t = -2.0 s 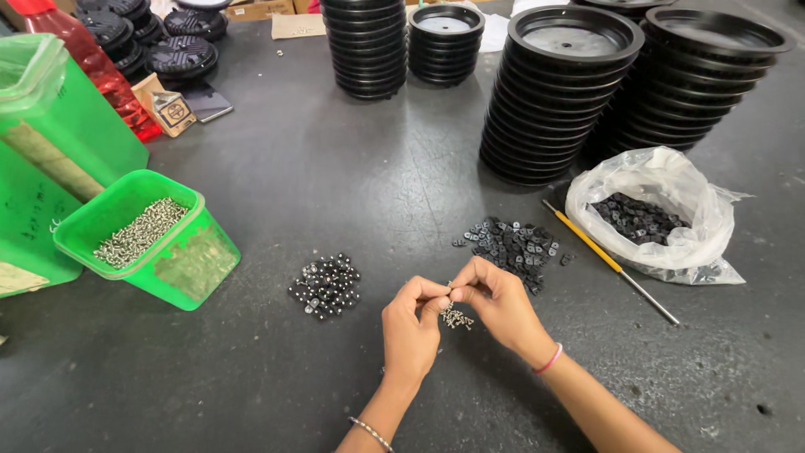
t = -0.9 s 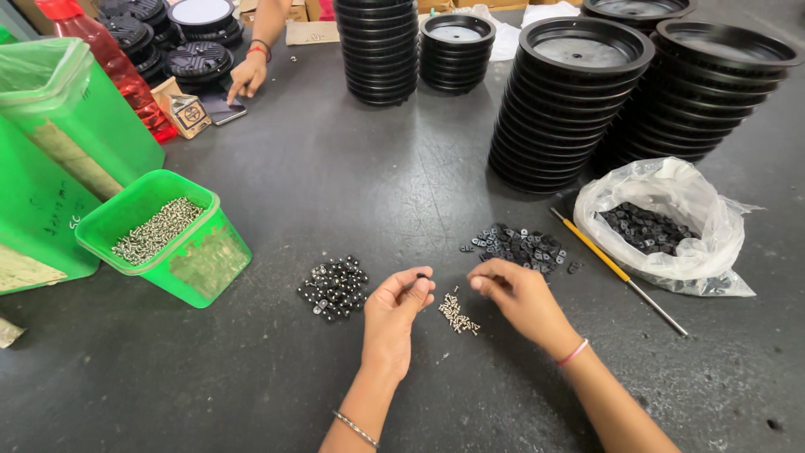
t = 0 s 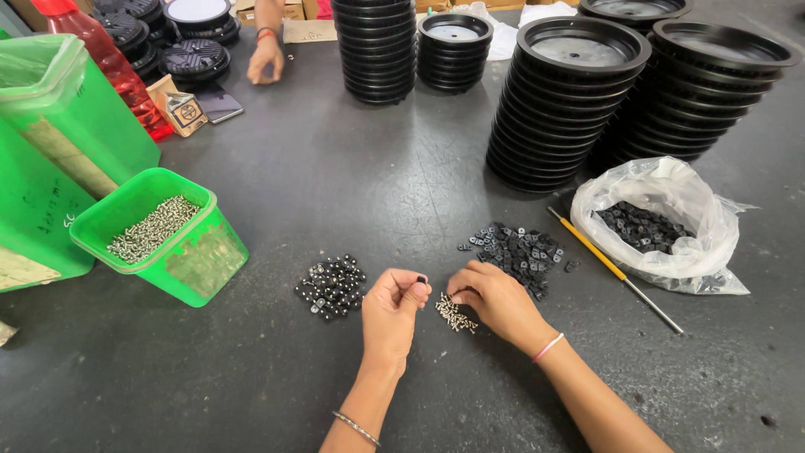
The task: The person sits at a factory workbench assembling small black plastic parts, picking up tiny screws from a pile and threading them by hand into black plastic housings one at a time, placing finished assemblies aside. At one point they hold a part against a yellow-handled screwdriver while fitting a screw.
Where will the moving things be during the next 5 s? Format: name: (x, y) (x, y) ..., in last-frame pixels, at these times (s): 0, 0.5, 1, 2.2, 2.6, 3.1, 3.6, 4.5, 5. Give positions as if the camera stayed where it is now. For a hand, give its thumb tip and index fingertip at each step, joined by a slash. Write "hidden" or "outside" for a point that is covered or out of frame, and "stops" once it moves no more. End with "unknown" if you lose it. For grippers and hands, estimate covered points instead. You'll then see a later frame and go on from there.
small black plastic housing: (421, 279) (461, 289) (418, 312) (437, 323) (436, 337) (441, 318) (409, 317) (395, 329) (388, 329)
tiny silver screw: hidden hidden (459, 308) (440, 324) (438, 340) hidden hidden hidden hidden
left hand: (426, 285)/(424, 282) (463, 295)/(462, 291) (421, 315)/(420, 316) (431, 329)/(431, 327) (433, 343)/(431, 339) (436, 326)/(439, 316) (398, 320)/(401, 310) (384, 328)/(386, 326) (376, 328)/(378, 325)
right hand: (455, 298)/(456, 292) (500, 286)/(495, 272) (467, 313)/(463, 306) (447, 328)/(448, 320) (445, 342)/(446, 326) (450, 319)/(450, 314) (419, 321)/(418, 316) (406, 333)/(407, 330) (397, 335)/(400, 332)

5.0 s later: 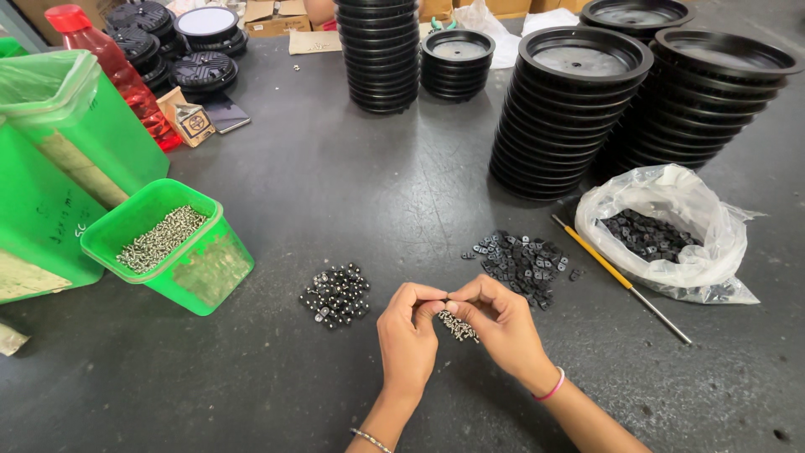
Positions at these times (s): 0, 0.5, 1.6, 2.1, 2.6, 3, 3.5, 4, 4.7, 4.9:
yellow-handled screwdriver: (616, 274) (616, 274) (527, 287) (511, 290) (514, 292) (527, 293) (533, 293) (541, 290) (537, 297) (533, 299)
small black plastic housing: (445, 301) (444, 296) (410, 277) (416, 278) (423, 282) (434, 287) (442, 290) (448, 287) stops
tiny silver screw: hidden (444, 296) (411, 277) (420, 279) (426, 282) (438, 287) (445, 290) (451, 287) stops
left hand: (435, 299)/(437, 295) (439, 302)/(441, 289) (406, 281)/(415, 272) (413, 281)/(421, 274) (420, 284)/(426, 277) (437, 289)/(442, 282) (444, 293)/(449, 286) (450, 290)/(455, 284) stops
right hand: (453, 308)/(456, 305) (456, 296)/(450, 296) (489, 290)/(488, 271) (476, 296)/(474, 280) (479, 297)/(477, 281) (494, 298)/(492, 285) (501, 296)/(495, 286) (510, 294)/(501, 286) (512, 296)/(506, 294) (500, 305)/(506, 291)

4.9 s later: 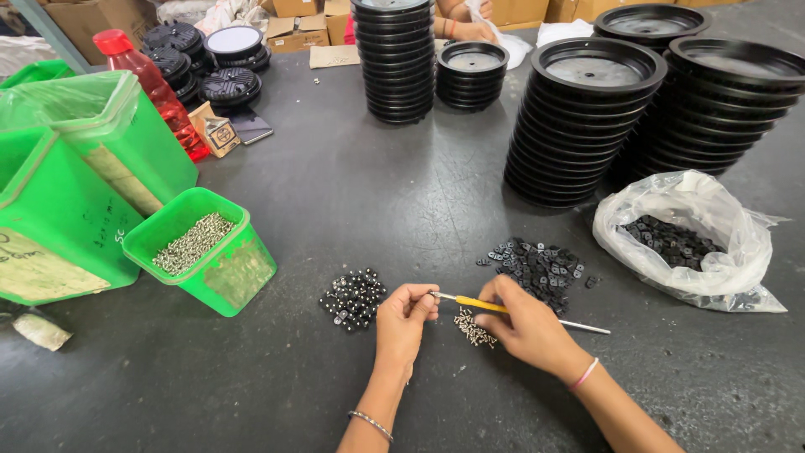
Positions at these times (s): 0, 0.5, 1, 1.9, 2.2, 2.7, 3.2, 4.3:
yellow-handled screwdriver: (517, 312) (514, 308) (509, 308) (517, 297) (541, 280) (620, 273) stops
small black plastic housing: hidden hidden hidden hidden hidden hidden (493, 279) (452, 297)
left hand: (431, 297)/(438, 289) (431, 299)/(436, 291) (427, 296)/(432, 289) (439, 294)/(443, 287) (414, 283)/(413, 273) (331, 291)/(327, 279) (439, 315)/(439, 301) (446, 300)/(443, 297)
right hand: (482, 319)/(490, 303) (485, 312)/(486, 303) (479, 309)/(481, 301) (493, 298)/(493, 293) (520, 275)/(512, 266) (544, 271)/(542, 259) (506, 290)/(502, 279) (478, 327)/(474, 317)

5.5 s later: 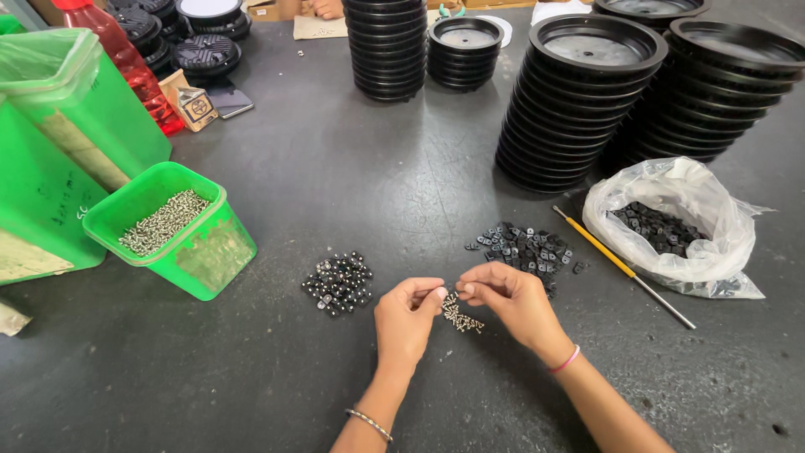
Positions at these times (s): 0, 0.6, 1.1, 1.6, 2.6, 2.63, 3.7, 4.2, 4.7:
small black plastic housing: (444, 287) (457, 291) (438, 280) (407, 266) (426, 277) (425, 277) (313, 283) hidden hidden
small black plastic housing: hidden hidden hidden hidden hidden hidden hidden (445, 297) (429, 299)
tiny silver screw: (458, 291) (459, 292) (438, 281) hidden hidden hidden hidden hidden hidden
left hand: (441, 289)/(440, 282) (452, 297)/(451, 288) (435, 288)/(436, 279) (406, 273)/(408, 262) (423, 285)/(422, 279) (423, 286)/(423, 280) (318, 289)/(313, 273) (385, 307)/(382, 295) (382, 299)/(384, 288)
right hand: (473, 286)/(466, 281) (467, 294)/(465, 287) (450, 283)/(444, 276) (435, 292)/(431, 281) (437, 281)/(434, 274) (437, 281)/(434, 272) (470, 283)/(465, 273) (449, 300)/(448, 289) (427, 308)/(419, 300)

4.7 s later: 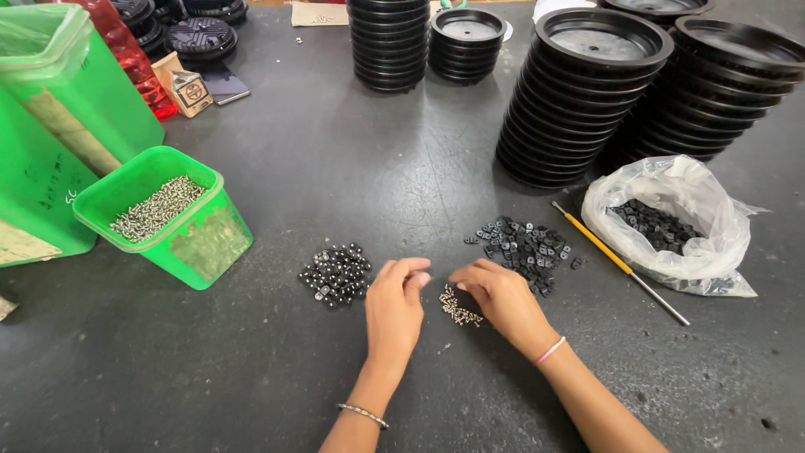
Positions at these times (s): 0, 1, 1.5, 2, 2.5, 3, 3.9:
small black plastic housing: (463, 276) (432, 278) (445, 285) (449, 288) (444, 287) (448, 294) (424, 274)
left hand: (421, 274)/(423, 263) (427, 282)/(425, 275) (443, 289)/(441, 287) (445, 294)/(447, 292) (438, 292)/(439, 289) (439, 298)/(439, 295) (426, 279)/(430, 267)

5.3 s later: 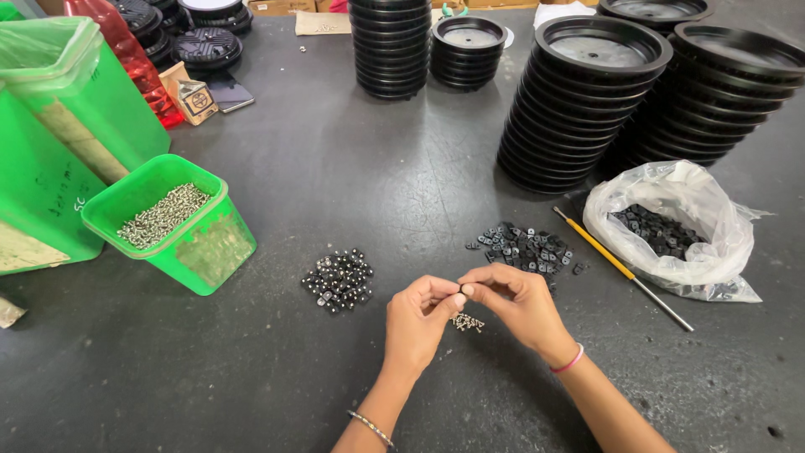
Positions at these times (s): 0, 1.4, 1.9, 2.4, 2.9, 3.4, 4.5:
small black plastic housing: hidden (475, 271) (434, 272) (449, 275) (462, 276) (463, 273) (453, 270)
tiny silver screw: hidden hidden (460, 294) (466, 275) (465, 276) (465, 273) hidden
left hand: (459, 297)/(458, 294) (443, 284)/(439, 270) (430, 274)/(430, 264) (448, 279)/(445, 270) (460, 283)/(457, 277) (461, 280)/(461, 273) (449, 277)/(447, 269)
right hand: (470, 291)/(465, 284) (484, 271)/(480, 264) (470, 300)/(463, 289) (476, 280)/(471, 272) (475, 280)/(471, 273) (473, 274)/(465, 267) (469, 273)/(468, 264)

